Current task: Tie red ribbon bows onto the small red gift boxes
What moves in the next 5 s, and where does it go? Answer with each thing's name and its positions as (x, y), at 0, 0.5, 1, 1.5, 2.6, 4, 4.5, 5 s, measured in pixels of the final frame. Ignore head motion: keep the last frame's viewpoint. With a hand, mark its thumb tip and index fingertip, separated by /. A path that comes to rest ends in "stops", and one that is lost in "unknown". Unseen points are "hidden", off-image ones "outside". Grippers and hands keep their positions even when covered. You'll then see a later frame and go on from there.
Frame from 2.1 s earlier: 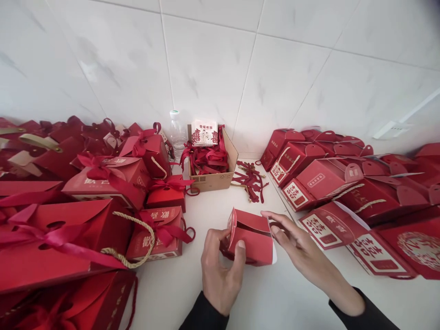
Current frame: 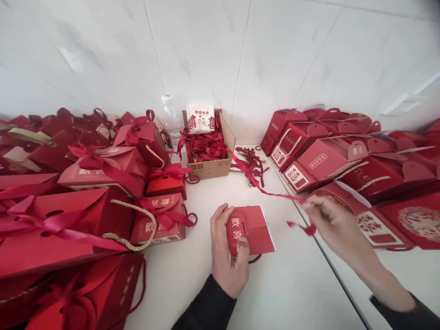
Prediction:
small red gift box with red cord handles: (250, 231) (256, 258) (264, 281) (277, 281) (274, 273) (276, 274) (269, 280) (283, 287)
red satin ribbon: (276, 194) (310, 221) (308, 225) (302, 217) (300, 253) hidden (303, 237) (293, 298)
left hand: (238, 234)/(234, 209) (241, 259)/(239, 234) (235, 280)/(235, 253) (280, 284)/(279, 271) (263, 258)/(269, 261) (258, 260)/(268, 279) (255, 274)/(263, 289) (241, 310)/outside
right hand: (307, 204)/(308, 208) (306, 219)/(298, 220) (249, 196)/(250, 189) (256, 217)/(250, 214) (302, 257)/(315, 257) unknown

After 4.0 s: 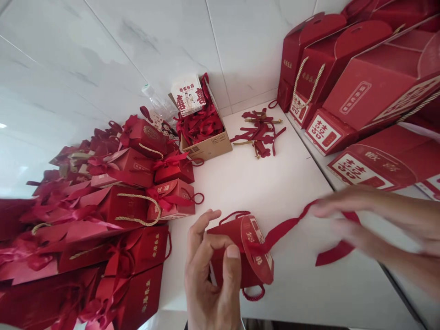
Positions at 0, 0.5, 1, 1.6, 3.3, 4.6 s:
small red gift box with red cord handles: (244, 253) (245, 256) (235, 268) (235, 263) (264, 247) (250, 260)
red satin ribbon: hidden (288, 217) (242, 280) (245, 256) (250, 246) (239, 253)
left hand: (226, 240)/(235, 257) (231, 249)/(239, 262) (193, 280)/(206, 299) (224, 276)/(212, 250) (219, 264)/(229, 253) (220, 245)/(232, 244)

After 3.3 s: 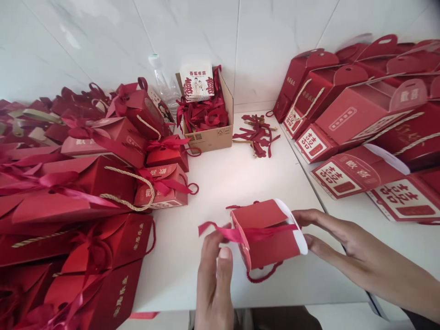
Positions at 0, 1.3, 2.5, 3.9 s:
small red gift box with red cord handles: (267, 235) (258, 245) (263, 251) (262, 251)
red satin ribbon: (253, 234) (248, 238) (228, 220) (253, 230)
left hand: (225, 250)/(230, 242) (233, 229)/(242, 229) (261, 216)/(267, 238) (243, 222)/(254, 222)
right hand: (303, 239)/(284, 214) (281, 238)/(280, 243) (269, 208)/(237, 177) (261, 219)/(262, 232)

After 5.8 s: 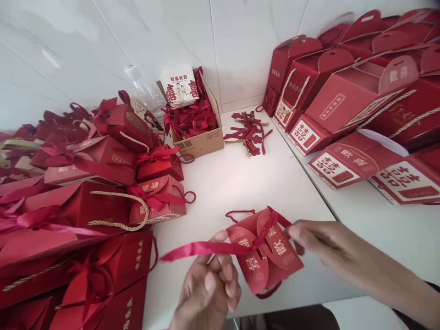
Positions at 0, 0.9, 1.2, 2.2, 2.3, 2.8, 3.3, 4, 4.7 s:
red satin ribbon: (247, 247) (247, 242) (240, 237) (256, 229) (256, 228) (258, 225) (260, 230) (258, 239) (258, 245)
left hand: (208, 262)/(220, 244) (201, 240)/(217, 233) (231, 235)/(235, 226) (249, 250)/(262, 222) (246, 243)/(260, 228) (255, 255)/(272, 227) (247, 241)/(257, 241) (231, 237)/(234, 243) (220, 241)/(223, 244)
right hand: (290, 223)/(302, 239) (266, 226)/(266, 230) (273, 230)/(268, 204) (268, 228)/(266, 233) (267, 230)/(266, 236) (271, 231)/(266, 238) (273, 231)/(270, 235) (283, 240)/(278, 232) (284, 241)/(282, 245)

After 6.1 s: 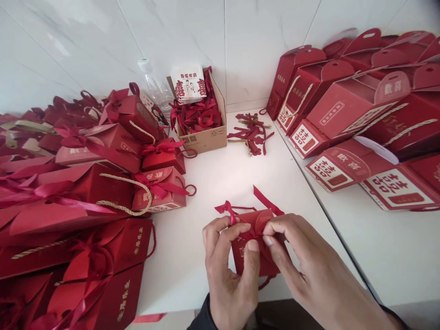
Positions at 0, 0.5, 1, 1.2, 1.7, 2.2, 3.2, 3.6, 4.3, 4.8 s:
left hand: (245, 239)/(251, 229) (248, 236)/(255, 231) (242, 234)/(250, 228) (234, 229)/(242, 226) (233, 223)/(239, 221) (224, 219)/(215, 209) (217, 224)/(219, 235) (212, 223)/(215, 230) (239, 239)/(259, 230) (247, 238)/(248, 246)
right hand: (270, 238)/(267, 241) (272, 235)/(269, 243) (277, 236)/(271, 237) (272, 238)/(266, 238) (270, 232)/(265, 234) (270, 228)/(263, 224) (292, 216)/(290, 218) (292, 218)/(292, 224) (276, 242)/(269, 228) (270, 233)/(266, 237)

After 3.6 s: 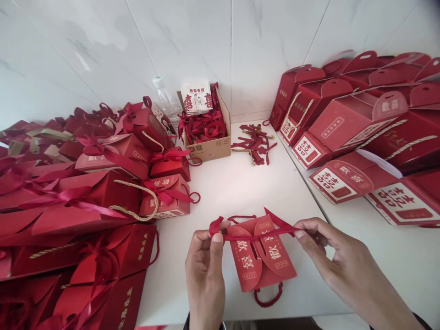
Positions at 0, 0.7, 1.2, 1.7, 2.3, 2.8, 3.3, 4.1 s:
red satin ribbon: (254, 237) (264, 236) (260, 240) (258, 241) (268, 234) (252, 230) (256, 233) (254, 227)
left hand: (216, 230)/(219, 237) (242, 247)/(263, 239) (251, 246)/(251, 255) (261, 248)/(257, 254) (243, 240)/(252, 226) (248, 228)/(245, 217) (256, 238)/(278, 232) (256, 227)/(270, 238)
right hand: (296, 228)/(296, 235) (280, 251)/(273, 237) (274, 242)/(270, 246) (282, 236)/(271, 239) (297, 240)/(289, 232) (280, 248)/(267, 250) (266, 233)/(260, 237) (267, 219)/(261, 222)

